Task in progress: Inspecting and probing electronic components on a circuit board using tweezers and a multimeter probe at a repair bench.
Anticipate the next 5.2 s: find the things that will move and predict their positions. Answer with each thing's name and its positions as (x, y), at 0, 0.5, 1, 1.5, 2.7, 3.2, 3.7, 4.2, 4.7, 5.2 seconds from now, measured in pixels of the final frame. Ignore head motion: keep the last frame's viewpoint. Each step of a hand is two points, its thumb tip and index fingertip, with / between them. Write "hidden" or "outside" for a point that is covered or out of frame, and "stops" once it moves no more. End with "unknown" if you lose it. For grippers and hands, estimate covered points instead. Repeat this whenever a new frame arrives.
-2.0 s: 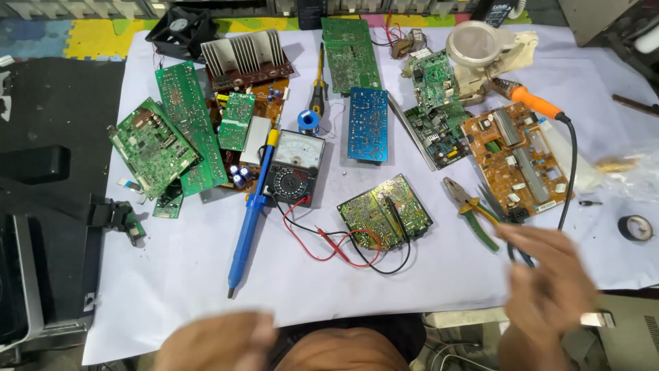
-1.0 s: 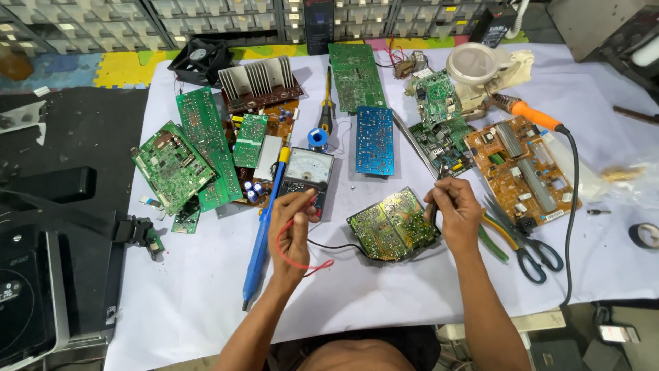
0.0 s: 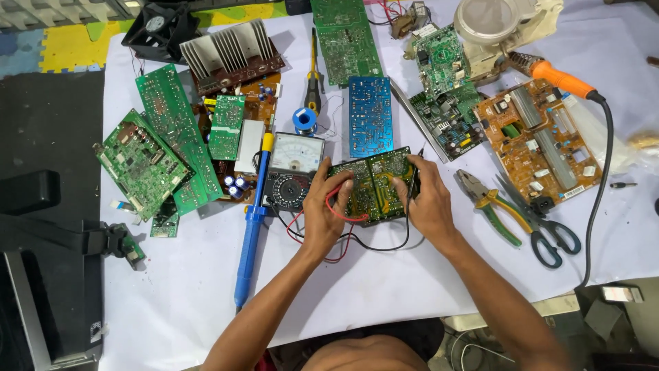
red multimeter probe: (336, 192) (340, 197) (349, 197) (344, 203) (346, 202) (349, 209) (347, 261) stops
black multimeter probe: (416, 175) (397, 183) (389, 189) (386, 201) (387, 200) (403, 206) (376, 219) stops
long metal tweezers: (418, 121) (418, 121) (418, 121) (418, 121) (418, 121) (418, 121) (414, 119) (438, 153) (440, 232) (452, 183)
pliers with green and yellow handles: (490, 202) (490, 202) (490, 202) (490, 202) (490, 202) (490, 202) (490, 202) (511, 215) (492, 211) (492, 211)
left hand: (350, 183)/(351, 172) (355, 192)/(351, 180) (353, 192)/(352, 187) (350, 189)/(349, 186) (353, 189)/(352, 185) (359, 200)/(359, 193) (417, 342)/(451, 322) outside (385, 203)/(391, 179) (366, 199)/(364, 169)
right hand: (395, 177)/(409, 157) (389, 183)/(389, 162) (370, 183)/(371, 173) (368, 193)/(367, 183) (368, 192)/(366, 182) (391, 201)/(382, 187) (437, 138)/(435, 142) (456, 181)/(465, 173) (460, 245)/(451, 229) (391, 179)/(391, 176)

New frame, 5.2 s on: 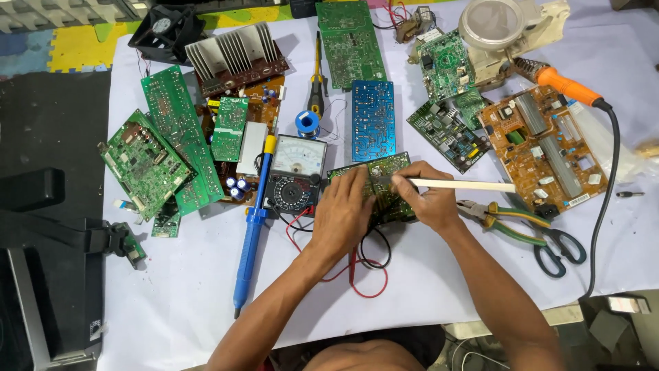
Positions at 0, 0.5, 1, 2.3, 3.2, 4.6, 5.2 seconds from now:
long metal tweezers: (456, 184) (419, 202) (430, 203) (418, 204) (411, 210) (399, 200) (411, 203)
left hand: (369, 200)/(367, 170) (382, 234)/(341, 171) (363, 230)/(337, 170) (364, 223)/(341, 159) (366, 222)/(345, 167) (367, 223)/(332, 156) (368, 222)/(334, 157)
right hand: (394, 180)/(395, 178) (380, 188)/(381, 179) (384, 187)/(383, 184) (384, 186)/(381, 182) (376, 194)/(370, 185) (372, 199)/(365, 188) (377, 192)/(369, 184)

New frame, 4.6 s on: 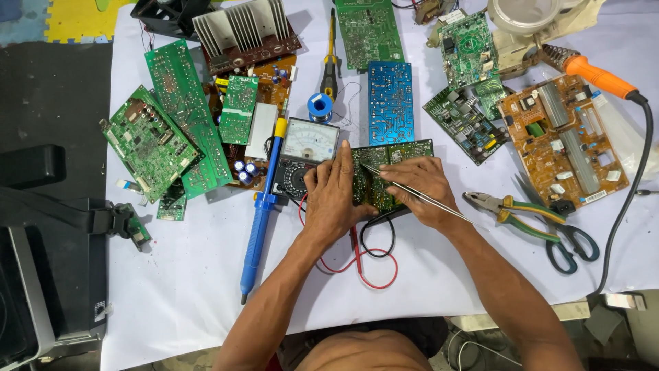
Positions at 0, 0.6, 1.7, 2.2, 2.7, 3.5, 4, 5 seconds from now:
long metal tweezers: (416, 193) (429, 197) (442, 196) (443, 194) (440, 197) (407, 203) (426, 206) (469, 202)
right hand: (386, 190)/(379, 178) (392, 183)/(384, 175) (403, 179)/(398, 174) (406, 177)/(401, 170) (404, 178)/(400, 173) (377, 187)/(373, 173) (388, 189)/(383, 181) (433, 173)/(433, 164)

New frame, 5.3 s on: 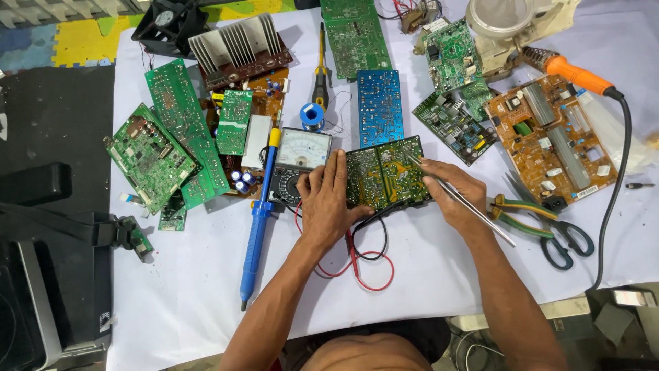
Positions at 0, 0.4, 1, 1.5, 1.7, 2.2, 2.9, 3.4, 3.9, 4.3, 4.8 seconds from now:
long metal tweezers: (462, 201) (452, 207) (448, 209) (452, 208) (450, 206) (446, 208) (442, 210) (448, 212) (445, 210) (448, 214) (450, 213)
right hand: (423, 178)/(421, 168) (418, 186)/(417, 173) (416, 187)/(412, 172) (417, 185)/(413, 173) (416, 185)/(413, 173) (412, 186)/(410, 172) (410, 190)/(405, 178) (409, 191)/(405, 180) (412, 187)/(409, 175) (410, 191)/(408, 180) (415, 189)/(412, 179)

